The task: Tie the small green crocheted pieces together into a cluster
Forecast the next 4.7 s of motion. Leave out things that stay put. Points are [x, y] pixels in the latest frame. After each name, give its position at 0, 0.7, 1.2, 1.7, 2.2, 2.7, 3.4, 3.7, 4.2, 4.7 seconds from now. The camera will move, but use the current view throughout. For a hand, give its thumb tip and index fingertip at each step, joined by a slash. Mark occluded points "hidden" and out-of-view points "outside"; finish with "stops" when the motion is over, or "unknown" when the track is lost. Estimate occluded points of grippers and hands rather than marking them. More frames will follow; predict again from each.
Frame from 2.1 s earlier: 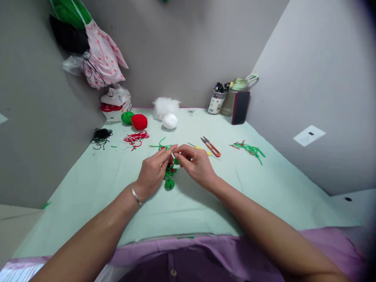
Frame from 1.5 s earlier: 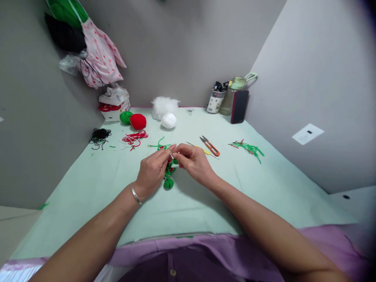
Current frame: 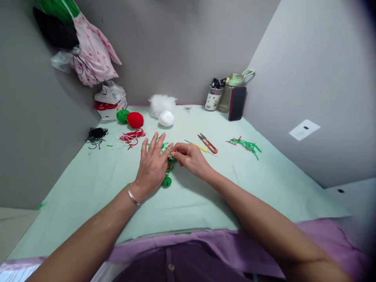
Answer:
left hand: [166, 156]/[174, 147] [166, 157]/[176, 149] [166, 157]/[175, 153] [168, 151]/[168, 152] [166, 151]/[164, 155] [164, 151]/[159, 152] [168, 151]/[166, 155] [162, 145]/[157, 150] [176, 154]/[173, 159] [176, 160]/[172, 165]
right hand: [174, 153]/[171, 157] [173, 153]/[175, 157] [173, 151]/[176, 156] [172, 153]/[172, 156] [174, 151]/[175, 156] [173, 151]/[171, 153] [176, 149]/[174, 151] [173, 150]/[173, 152] [175, 148]/[176, 150] [180, 138]/[184, 142]

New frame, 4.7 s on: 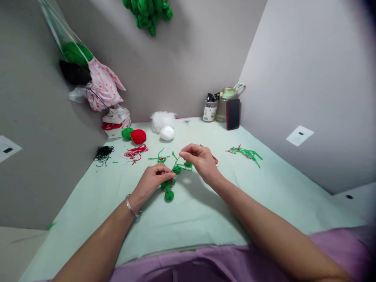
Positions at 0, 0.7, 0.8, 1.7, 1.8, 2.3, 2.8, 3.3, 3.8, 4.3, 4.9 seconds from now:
metal yarn needle: hidden hidden hidden [171, 166] [172, 165] [176, 158] hidden hidden hidden hidden [178, 154]
left hand: [176, 173]/[172, 179] [177, 167]/[176, 162] [175, 165]/[173, 163] [164, 159]/[164, 164] [163, 158]/[164, 163] [155, 155]/[153, 158] [176, 173]/[177, 177] [166, 168]/[165, 171] [167, 164]/[167, 169] [171, 167]/[170, 173] [174, 167]/[171, 173]
right hand: [178, 153]/[182, 157] [175, 158]/[177, 161] [174, 158]/[177, 161] [166, 168]/[170, 172] [166, 167]/[170, 171] [170, 160]/[172, 163] [172, 161]/[173, 166] [179, 167]/[179, 169] [179, 155]/[175, 164] [172, 164]/[170, 165] [174, 160]/[176, 163]

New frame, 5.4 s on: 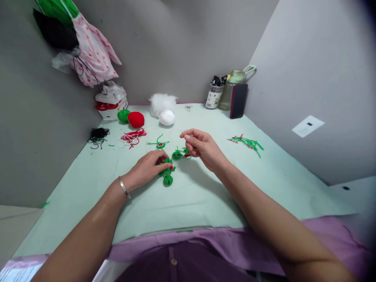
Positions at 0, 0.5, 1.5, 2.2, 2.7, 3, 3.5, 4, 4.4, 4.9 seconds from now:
green and red crocheted cluster: [169, 167] [167, 155] [170, 155] [180, 153] [179, 155] [171, 155] [175, 157] [179, 158] [178, 158] [176, 159]
metal yarn needle: [183, 134] [182, 134] [180, 135] [185, 133] [186, 137] [182, 135] [174, 142] stops
left hand: [171, 164]/[169, 163] [165, 147]/[159, 141] [164, 141]/[167, 145] [176, 158]/[182, 158] [170, 153]/[170, 157] [166, 146]/[166, 151] [173, 148]/[175, 157] [177, 153]/[181, 156] [179, 157]/[175, 160] [174, 152]/[181, 154]
right hand: [184, 135]/[181, 137] [168, 157]/[167, 153] [177, 139]/[180, 147] [183, 135]/[187, 144] [183, 137]/[185, 143] [184, 138]/[180, 130] [173, 146]/[175, 146] [177, 143]/[177, 142] stops

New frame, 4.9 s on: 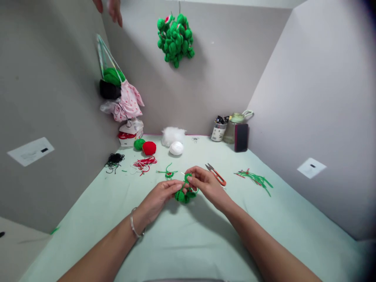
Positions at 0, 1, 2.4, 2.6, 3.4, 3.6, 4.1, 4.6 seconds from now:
left hand: [184, 185]/[190, 186] [184, 188]/[188, 186] [182, 185]/[186, 179] [182, 185]/[186, 179] [182, 184]/[184, 181] stops

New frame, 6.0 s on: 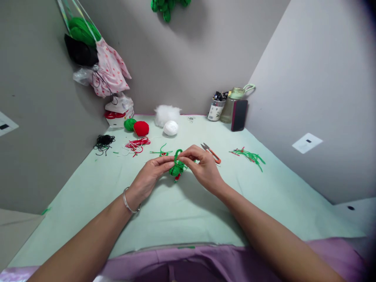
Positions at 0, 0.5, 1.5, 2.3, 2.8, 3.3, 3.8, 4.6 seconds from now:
left hand: [177, 163]/[180, 158] [178, 164]/[179, 158] [177, 165]/[178, 158] [177, 165]/[178, 157] [178, 165]/[178, 157] [177, 166]/[180, 157] [175, 161]/[177, 156] [175, 162]/[170, 162]
right hand: [180, 157]/[179, 160] [179, 159]/[178, 162] [180, 159]/[176, 162] [180, 158]/[179, 161] [180, 159]/[179, 162] [181, 160]/[178, 164] [180, 158]/[178, 159] [175, 161]/[176, 172]

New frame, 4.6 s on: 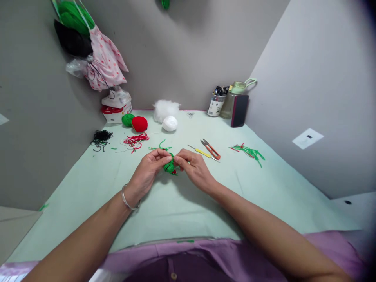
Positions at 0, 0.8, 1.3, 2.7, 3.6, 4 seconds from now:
green and red crocheted cluster: [171, 166] [172, 168] [178, 170] stops
metal yarn needle: hidden hidden [182, 155] [192, 150] hidden hidden
left hand: [174, 157]/[169, 158] [181, 167]/[177, 163] [181, 166]/[176, 169] [177, 163]/[175, 158] [175, 156]/[173, 156] [183, 166]/[181, 158]
right hand: [175, 156]/[176, 168] [176, 162]/[176, 165] [181, 150]/[182, 153] [190, 141]/[192, 145] [173, 159]/[176, 158] [175, 154]/[177, 154]

